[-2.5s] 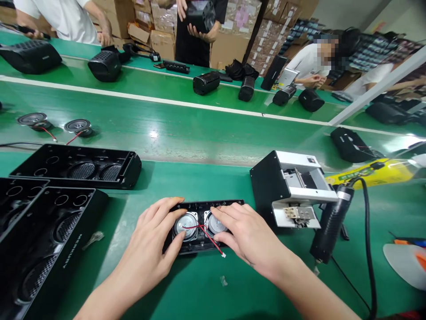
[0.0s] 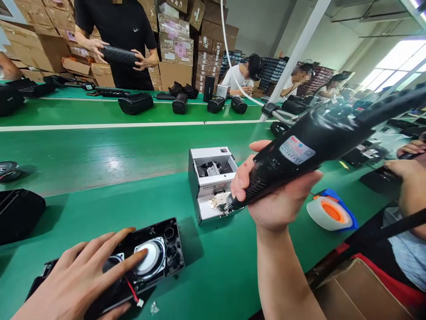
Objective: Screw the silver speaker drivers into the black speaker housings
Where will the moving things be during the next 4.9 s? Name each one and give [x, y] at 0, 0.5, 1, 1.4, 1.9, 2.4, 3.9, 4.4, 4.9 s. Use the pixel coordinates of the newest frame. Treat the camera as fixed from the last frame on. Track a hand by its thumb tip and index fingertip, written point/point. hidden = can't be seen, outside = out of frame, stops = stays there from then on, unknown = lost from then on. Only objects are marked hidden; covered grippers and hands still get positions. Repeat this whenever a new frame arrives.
black speaker housing: hidden [146, 288] [149, 286] [148, 285] [148, 284] [149, 282] [146, 289] [155, 286] [164, 283]
black electric screwdriver: [293, 156] [288, 172] [263, 201] [204, 197] [200, 180] [191, 189] [297, 199] [283, 187] [209, 206]
right hand: [320, 164]/[253, 148] [317, 180]/[247, 152] [336, 153]/[224, 136] [247, 162]/[178, 181] [203, 170]/[176, 187] [196, 183]/[180, 207] unknown

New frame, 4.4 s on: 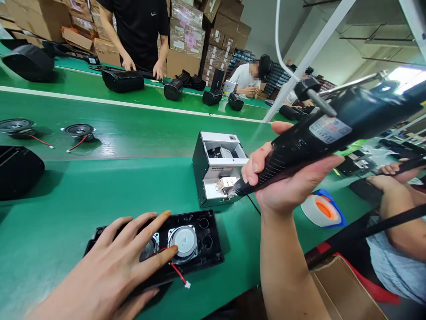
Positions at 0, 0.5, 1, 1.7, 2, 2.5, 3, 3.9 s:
black speaker housing: [156, 253] [164, 252] [168, 247] stops
black electric screwdriver: [313, 144] [251, 148] [181, 152] [174, 162] [175, 162] [168, 167] [165, 168] [164, 168]

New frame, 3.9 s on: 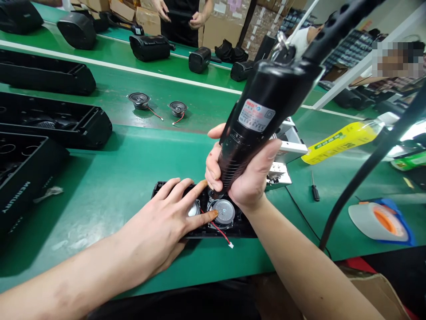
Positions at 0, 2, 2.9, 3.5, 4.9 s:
black electric screwdriver: [253, 126] hidden [261, 107] [244, 118] hidden

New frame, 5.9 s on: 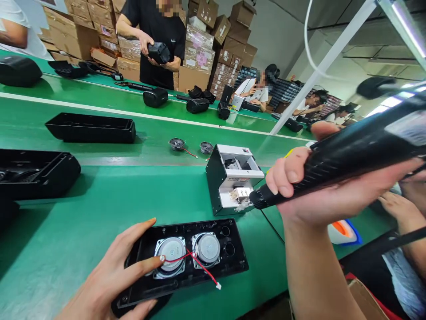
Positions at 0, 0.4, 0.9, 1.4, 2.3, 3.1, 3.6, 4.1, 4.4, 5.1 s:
black electric screwdriver: [353, 153] [230, 143] [164, 164] [160, 168] [145, 177] [153, 178] [145, 184] [316, 161] [348, 159] [330, 162]
left hand: [144, 283]/[159, 265] [152, 291]/[164, 266] [156, 294]/[166, 264] [158, 296]/[165, 265] [158, 294]/[165, 263] [154, 291]/[164, 264] [154, 290]/[164, 265] [150, 288]/[168, 252] [218, 308]/[221, 265] [193, 259]/[203, 265]

